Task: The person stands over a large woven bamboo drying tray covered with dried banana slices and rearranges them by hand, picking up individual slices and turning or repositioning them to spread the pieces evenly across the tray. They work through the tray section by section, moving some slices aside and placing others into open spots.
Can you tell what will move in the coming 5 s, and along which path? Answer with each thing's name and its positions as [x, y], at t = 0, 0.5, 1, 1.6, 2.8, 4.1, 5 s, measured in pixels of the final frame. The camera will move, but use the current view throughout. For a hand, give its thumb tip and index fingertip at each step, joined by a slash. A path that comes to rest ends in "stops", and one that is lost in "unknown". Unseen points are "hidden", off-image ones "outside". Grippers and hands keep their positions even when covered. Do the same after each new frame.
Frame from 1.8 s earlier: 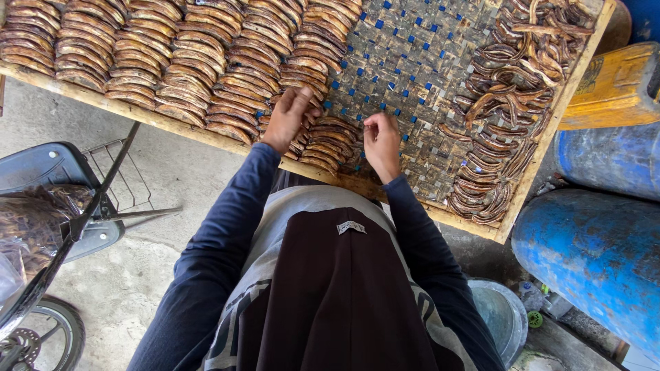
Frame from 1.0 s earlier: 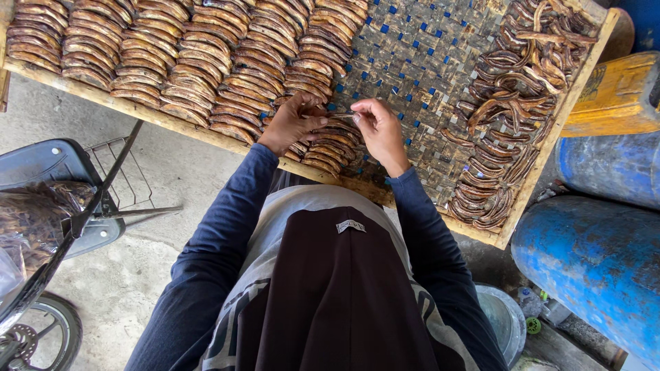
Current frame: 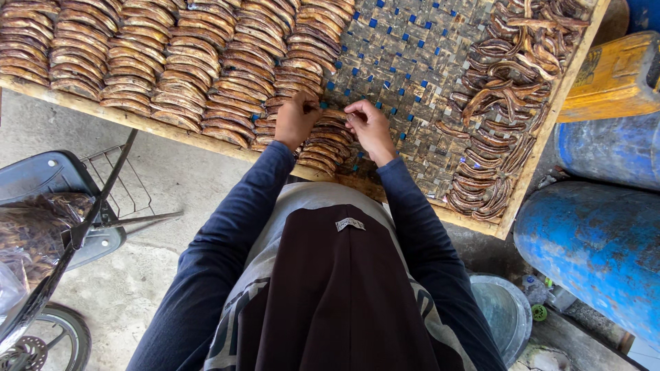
slender dried banana slice: hidden hidden hidden hidden hidden [410, 112] [347, 119]
left hand: [320, 110]/[312, 102] [316, 117]/[314, 104] [329, 128]/[325, 100] [319, 101]/[314, 102] [323, 105]/[318, 100] [376, 117]/[382, 110] [333, 119]/[335, 109]
right hand: [348, 116]/[347, 110] [356, 124]/[359, 123] [329, 120]/[331, 102] [354, 105]/[354, 99] [348, 115]/[351, 112] [415, 132]/[423, 118] [358, 125]/[364, 118]

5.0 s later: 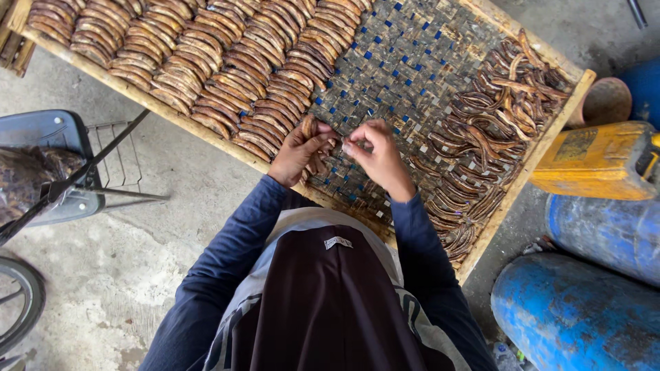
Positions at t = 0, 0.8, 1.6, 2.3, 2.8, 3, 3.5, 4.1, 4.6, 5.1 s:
golden dried banana slice: [308, 128] [307, 103] [297, 89] [314, 111] [309, 137] [333, 112] [340, 115] [336, 113] stops
left hand: [324, 137]/[328, 129] [333, 127]/[338, 116] [322, 111]/[318, 109] [321, 121]/[315, 110] [333, 133]/[341, 136] [332, 128]/[336, 127] [330, 117]/[333, 110] [312, 104]/[314, 97] [315, 120]/[315, 115] [302, 117]/[303, 114]
right hand: [344, 146]/[350, 141] [340, 134]/[349, 119] [340, 140]/[342, 130] [356, 143]/[359, 144] [334, 126]/[335, 111] [343, 120]/[346, 109] [354, 130]/[360, 123] [356, 134]/[362, 125] [349, 130]/[341, 119] [441, 136]/[444, 121]

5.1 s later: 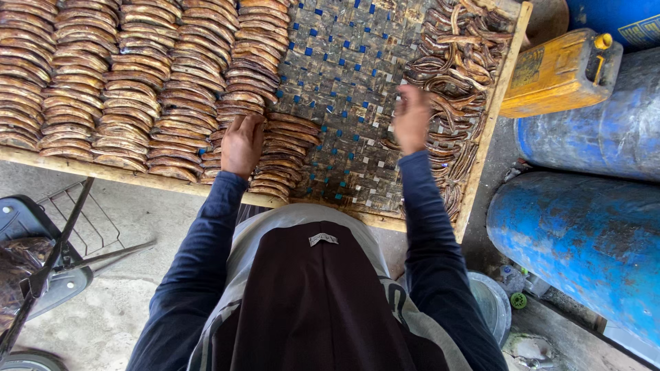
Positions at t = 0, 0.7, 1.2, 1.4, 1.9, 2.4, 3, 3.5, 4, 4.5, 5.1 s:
dark curved dried banana slice: hidden hidden [343, 113] [313, 111] [312, 111] [299, 94] [304, 115] [304, 117] hidden hidden hidden
long brown dried banana slice: hidden hidden hidden hidden [289, 119] [264, 86] [285, 105] [283, 106] [302, 110] [306, 105] [312, 106]
left hand: [261, 125]/[260, 122] [271, 146]/[270, 141] [352, 130]/[349, 97] [315, 125]/[322, 112] [302, 132]/[304, 123] [279, 97]/[280, 91] [287, 115]/[283, 105] [292, 121]/[294, 112] [285, 113]/[290, 109] [288, 104]/[287, 90] [288, 103]/[288, 98]
right hand: [402, 100]/[400, 86] [436, 94]/[441, 88] [346, 91]/[353, 81] [323, 100]/[319, 83] [316, 100]/[320, 85] [323, 102]/[322, 97] [330, 124]/[329, 121] [325, 116]/[326, 103] [317, 107]/[321, 95] [321, 105]/[328, 98] [338, 110]/[340, 105]

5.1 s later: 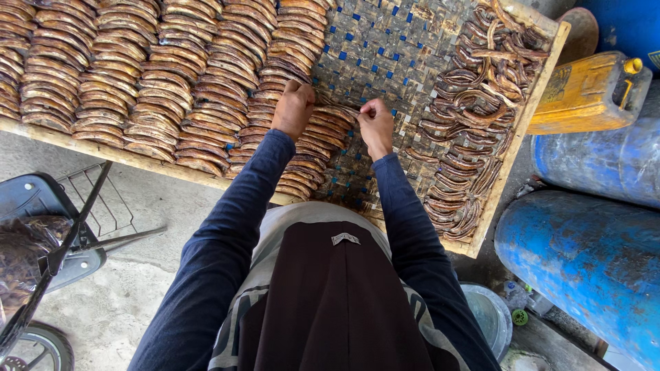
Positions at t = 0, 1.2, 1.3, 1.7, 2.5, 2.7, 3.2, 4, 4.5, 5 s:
orange curved dried banana slice: [483, 121] [483, 121] [483, 121] [483, 121] [483, 111] [477, 115] [326, 85] [331, 98] stops
narrow dried banana slice: hidden hidden hidden hidden hidden hidden hidden hidden [466, 103] [335, 120]
left hand: [311, 103]/[311, 98] [311, 104]/[313, 93] [316, 103]/[320, 89] [311, 108]/[321, 96] [314, 118]/[315, 111] [325, 119]/[328, 111] [308, 84]/[309, 74] [298, 95]/[300, 90] [303, 125]/[304, 118] [320, 112]/[325, 110]
right hand: [360, 114]/[363, 109] [353, 112]/[350, 107] [352, 114]/[348, 110] [355, 118]/[354, 114] [463, 116]/[468, 110] [476, 105]/[491, 95] [338, 90]/[342, 83] [380, 105]/[380, 104] [445, 115]/[450, 109] [347, 140]/[345, 130]

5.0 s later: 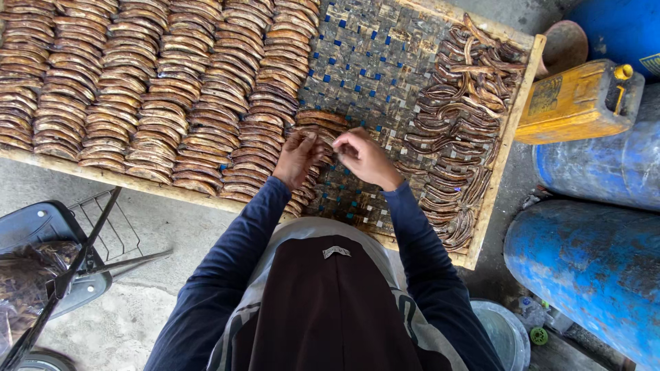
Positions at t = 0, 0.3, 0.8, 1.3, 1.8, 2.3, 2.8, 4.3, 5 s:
narrow dried banana slice: [326, 138] [326, 109] [322, 112] [321, 113] [321, 113] hidden hidden hidden hidden
long tan dried banana slice: [482, 69] [482, 69] [482, 69] [483, 70] [427, 85] [309, 105] [319, 101] stops
bunch of dried banana slices: hidden hidden hidden hidden hidden hidden hidden [484, 76] [503, 123]
left hand: [313, 132]/[318, 129] [312, 112]/[310, 105] [300, 109]/[305, 102] [279, 158]/[278, 152] [289, 159]/[290, 153] [291, 115]/[294, 105] [314, 126]/[311, 106] [280, 161]/[280, 153] [359, 164]/[367, 166]
right hand: [339, 157]/[337, 148] [341, 109]/[341, 106] [341, 117]/[344, 116] [465, 93]/[467, 62] [423, 87]/[422, 78] [322, 107]/[318, 104] [326, 113]/[321, 111] [456, 108]/[478, 74] [497, 116]/[518, 109]

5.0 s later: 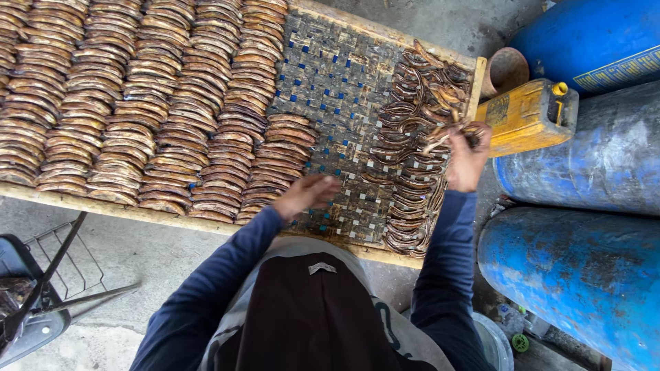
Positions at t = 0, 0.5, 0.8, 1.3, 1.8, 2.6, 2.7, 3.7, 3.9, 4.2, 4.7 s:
bunch of dried banana slices: [459, 135] [286, 176] [273, 181] [271, 177] [273, 175] [241, 185] [241, 186] [251, 179] [259, 181] [254, 185] [265, 178]
reddish dried banana slice: hidden hidden hidden hidden [283, 168] [289, 107] [291, 104] [299, 109] [293, 110] stops
small dark dried banana slice: hidden hidden hidden hidden hidden hidden hidden hidden [259, 184] [254, 188] [273, 164]
left hand: [330, 178]/[338, 181] [277, 154]/[301, 158] [263, 169]/[283, 164] [275, 171]/[275, 160] [273, 172]/[268, 156] [243, 182]/[244, 176] [243, 183]/[243, 177] [244, 178]/[251, 165] [240, 172]/[255, 166] [221, 169]/[254, 160] [242, 164]/[263, 160]
right hand: [453, 129]/[471, 122] [284, 211]/[288, 185] [295, 168]/[295, 153] [283, 182]/[288, 167] [289, 181]/[288, 177] [293, 95]/[293, 89] [296, 95]/[296, 89] [314, 107]/[308, 101] [273, 163]/[264, 152] [263, 185]/[249, 173] [280, 157]/[275, 153]

